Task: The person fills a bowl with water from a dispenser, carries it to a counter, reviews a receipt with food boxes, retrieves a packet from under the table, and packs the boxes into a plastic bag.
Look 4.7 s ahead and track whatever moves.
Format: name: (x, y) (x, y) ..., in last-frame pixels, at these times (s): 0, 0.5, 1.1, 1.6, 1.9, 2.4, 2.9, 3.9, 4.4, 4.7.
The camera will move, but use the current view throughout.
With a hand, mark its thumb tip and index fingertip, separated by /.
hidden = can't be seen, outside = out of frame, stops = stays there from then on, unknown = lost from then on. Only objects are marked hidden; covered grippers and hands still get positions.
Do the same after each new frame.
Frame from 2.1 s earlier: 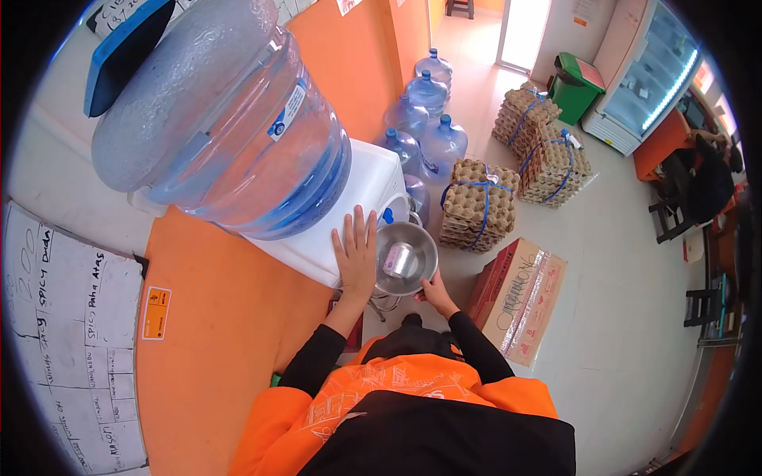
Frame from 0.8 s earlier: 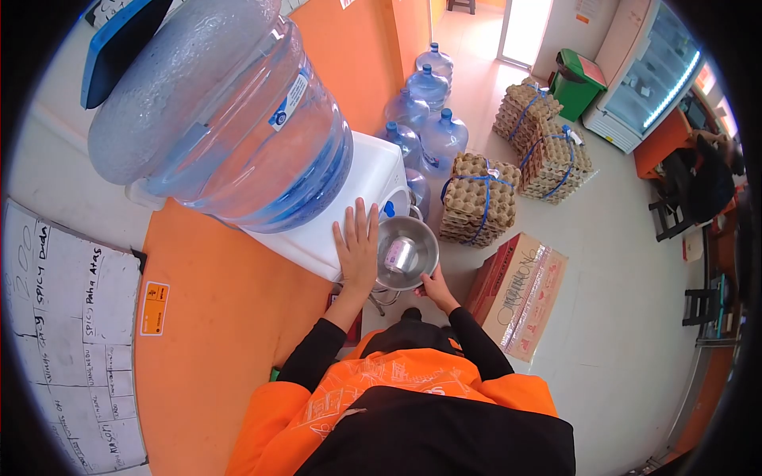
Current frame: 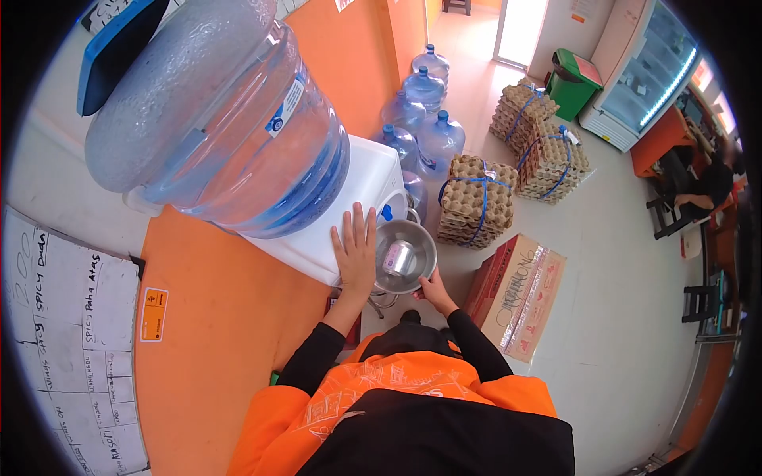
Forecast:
stainless steel bowl: (402, 257) (403, 256) (402, 256) (401, 256) (403, 258) (404, 261) (429, 282) (647, 421) (685, 415) (704, 396)
left hand: (366, 243)/(371, 210) (367, 243)/(370, 210) (367, 243)/(371, 210) (365, 242)/(371, 212) (367, 244)/(371, 211) (378, 250)/(374, 214) (395, 251)/(382, 223) (624, 333)/(630, 328) (690, 355)/(688, 353) (675, 352)/(671, 349)
right hand: (420, 276)/(429, 258) (420, 278)/(429, 259) (421, 278)/(429, 260) (420, 278)/(430, 259) (421, 282)/(433, 260) (423, 284)/(435, 263) (451, 308)/(462, 286) (636, 443)/(641, 437) (678, 430)/(677, 430) (699, 409)/(698, 409)

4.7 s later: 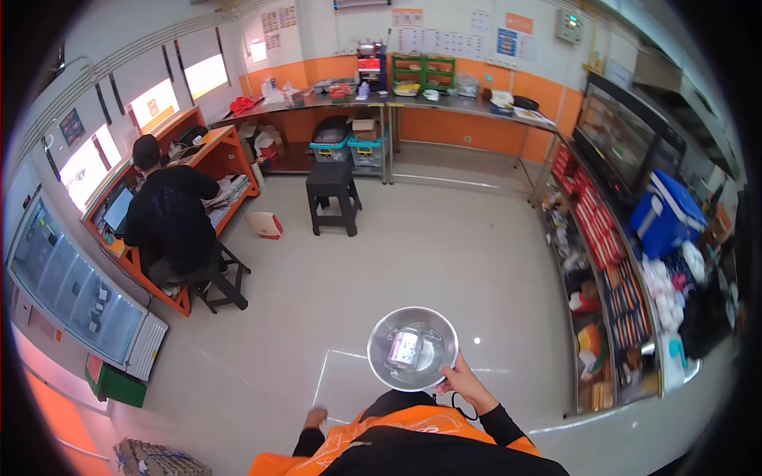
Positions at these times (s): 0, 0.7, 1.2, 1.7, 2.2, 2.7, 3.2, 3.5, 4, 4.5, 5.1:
stainless steel bowl: (412, 349) (332, 160) (308, 122) (297, 109) (301, 97) (307, 89) (292, 95) (279, 99) (266, 104) stops
clear plastic bag of red food boxes: hidden (293, 97) (293, 97) (293, 97) (292, 95) (289, 96) (252, 98) (245, 108) stops
left hand: (329, 402)/(327, 406) (276, 293)/(272, 296) (265, 201)/(267, 206) (255, 184)/(256, 187) (293, 92)/(287, 91) (287, 91)/(285, 89) (252, 94)/(252, 92) (243, 103)/(242, 102) (244, 100)/(240, 99) (271, 86)/(268, 85) (337, 86)/(338, 81)
right hand: (443, 369)/(448, 347) (344, 165)/(349, 162) (316, 124)/(319, 123) (302, 110)/(306, 110) (304, 99)/(308, 99) (310, 90)/(313, 91) (296, 95)/(298, 95) (283, 98)/(285, 99) (270, 102)/(273, 104) (285, 93)/(285, 95) (335, 114)/(336, 120)

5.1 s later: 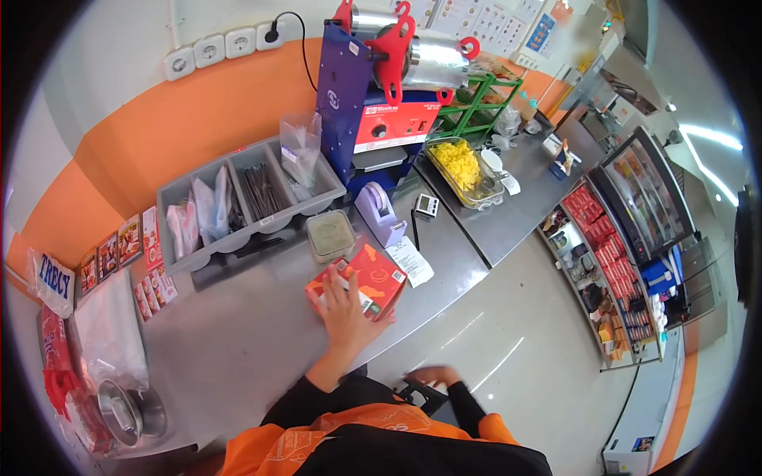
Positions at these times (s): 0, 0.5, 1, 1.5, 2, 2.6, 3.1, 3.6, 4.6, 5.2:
red food box: (343, 289) (316, 304) (269, 333) (269, 332) (269, 332) (263, 338) stops
red food box: (381, 276) (381, 276) (381, 276) (381, 276) (381, 276) (381, 276) (381, 276) (381, 276) (364, 291) (367, 294)
left hand: (390, 318)/(352, 275) (339, 332)/(303, 294) (287, 352)/(252, 329) (286, 355)/(257, 341) (288, 356)/(265, 345) (286, 362)/(276, 354) (287, 364)/(278, 347) (292, 355)/(277, 348) (368, 323)/(355, 311) (368, 327)/(360, 315)
right hand: (404, 374)/(409, 379) (381, 389)/(380, 389) (414, 356)/(414, 360) (395, 216)/(393, 222) (401, 236)/(402, 240) (284, 347)/(284, 345) (315, 339)/(310, 317) (399, 214)/(400, 217) (369, 310)/(363, 310) (408, 262)/(423, 242)

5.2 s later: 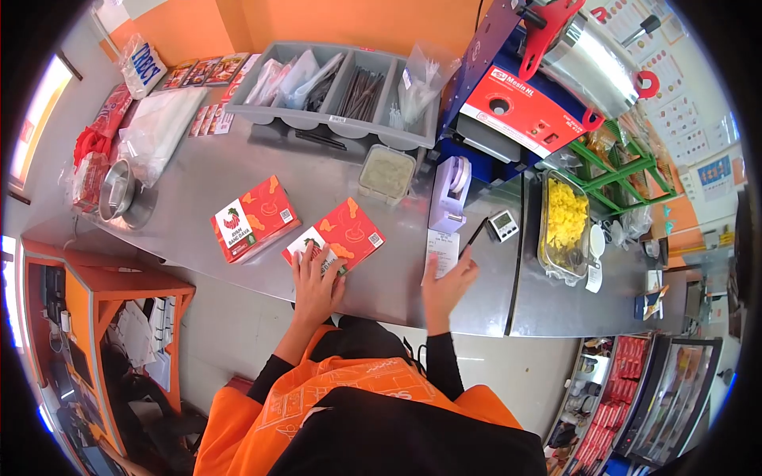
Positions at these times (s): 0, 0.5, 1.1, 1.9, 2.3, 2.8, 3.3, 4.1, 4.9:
red food box: (336, 244) (326, 240) (319, 243) (312, 245) (309, 246) (316, 246) (314, 248) (313, 251) (335, 255)
white paper receipt: (442, 253) (376, 267) (353, 240) (354, 239) (352, 248) (360, 238) (355, 238) (360, 234) (363, 246)
left hand: (340, 281)/(341, 264) (332, 281)/(330, 256) (342, 273)/(340, 249) (339, 260)/(336, 241) (341, 261)/(332, 231) (347, 257)/(333, 207) (345, 261)/(344, 217) (343, 264)/(352, 241) (350, 272)/(368, 248)
right hand: (433, 258)/(463, 252) (378, 266)/(373, 247) (458, 209)/(463, 212) (383, 226)/(385, 224) (336, 207)/(342, 202) (456, 209)/(462, 215) (422, 240)/(421, 240) (378, 235)/(381, 237) (416, 325)/(421, 334)

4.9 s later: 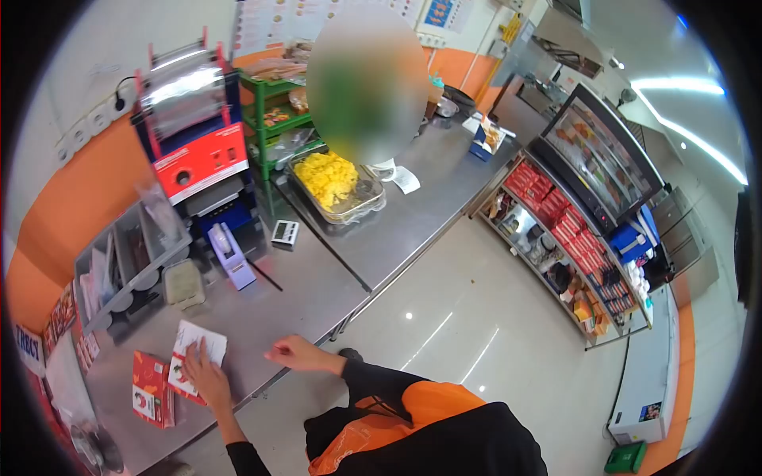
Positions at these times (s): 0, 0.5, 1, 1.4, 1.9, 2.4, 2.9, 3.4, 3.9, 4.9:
open cardboard box of sachets: hidden hidden hidden hidden (268, 321) (268, 321) (268, 321) (268, 321) (281, 316) (300, 393)
teal storage bin lid: hidden hidden hidden hidden (280, 352) (282, 349) (273, 321) (273, 305) stops
left hand: (211, 365)/(201, 341) (208, 359)/(199, 337) (210, 365)/(197, 351) (289, 431)/(282, 440) (411, 413)/(412, 415) (285, 413)/(284, 413) (281, 398)/(286, 396) (257, 371)/(246, 362) (240, 307)/(228, 305) (265, 388)/(258, 384)
right hand: (270, 357)/(286, 359) (359, 282)/(366, 287) (359, 282)/(367, 283) (346, 352)/(356, 344) (318, 372)/(317, 370) (293, 366)/(285, 363) (291, 348)/(282, 345) (320, 308)/(316, 301) (284, 282)/(291, 274) (330, 377)/(324, 375)

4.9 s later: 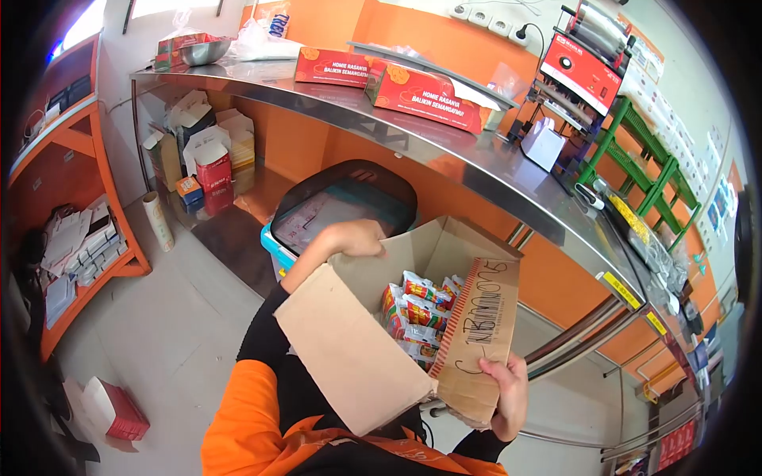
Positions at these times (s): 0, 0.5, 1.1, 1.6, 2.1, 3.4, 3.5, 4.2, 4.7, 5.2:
open cardboard box of sachets: (411, 321) (381, 319) (336, 289) (174, 297) (235, 217) (266, 214) stops
teal storage bin lid: (455, 292) (455, 292) (455, 292) (455, 292) (455, 292) (455, 291) (460, 283) (463, 289) (464, 294) (426, 334)
white plastic packet: hidden hidden hidden hidden hidden hidden (460, 297) (442, 304) (433, 308) (465, 338)
left hand: (387, 258)/(382, 254) (357, 247)/(349, 241) (230, 242)/(228, 247) (118, 271)/(116, 276) (201, 220)/(195, 222) (429, 311)/(457, 287) (444, 281)/(464, 259) (429, 255)/(430, 242) (442, 263)/(444, 256) (409, 322)/(426, 311)
right hand: (483, 361)/(476, 351) (429, 400)/(420, 391) (338, 451)/(354, 443) (219, 308)/(228, 316) (232, 266)/(237, 250) (463, 316)/(473, 301) (481, 295)/(495, 286) (431, 290)/(438, 298) (439, 310)/(439, 314) (462, 340)/(443, 340)

